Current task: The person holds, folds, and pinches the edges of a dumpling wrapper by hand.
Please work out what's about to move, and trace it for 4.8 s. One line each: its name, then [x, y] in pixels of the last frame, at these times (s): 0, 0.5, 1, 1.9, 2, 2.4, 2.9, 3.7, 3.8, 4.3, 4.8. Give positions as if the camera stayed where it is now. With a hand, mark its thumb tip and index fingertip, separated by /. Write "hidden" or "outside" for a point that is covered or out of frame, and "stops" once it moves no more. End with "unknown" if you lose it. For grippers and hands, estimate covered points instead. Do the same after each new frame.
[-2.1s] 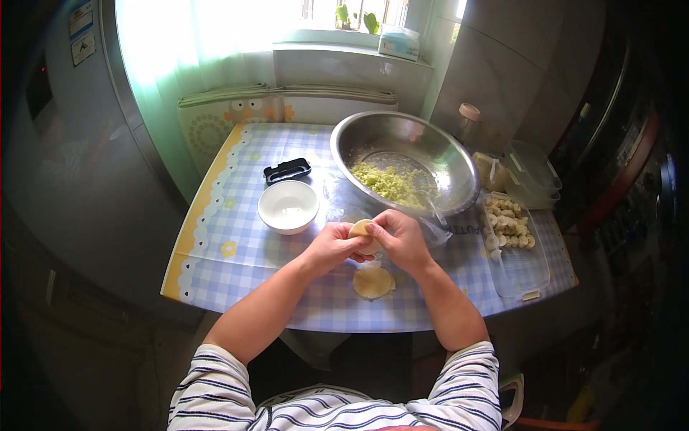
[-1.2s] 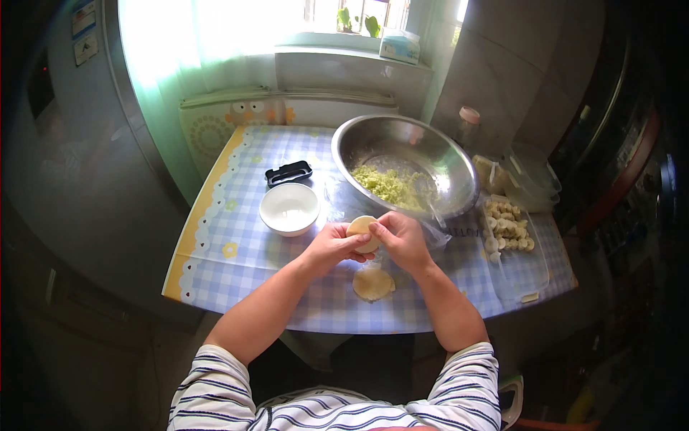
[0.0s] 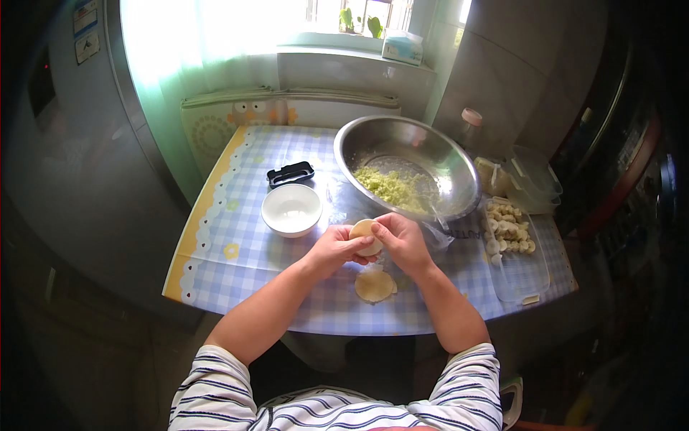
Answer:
left hand: [372, 237]/[377, 241] [371, 236]/[376, 239] [370, 237]/[377, 239] [370, 234]/[375, 237] [369, 234]/[376, 236] [371, 236]/[375, 239] [371, 239]/[376, 241] [371, 239]/[376, 241] [372, 239]/[376, 242] [371, 239]/[376, 242] [366, 239]/[363, 223]

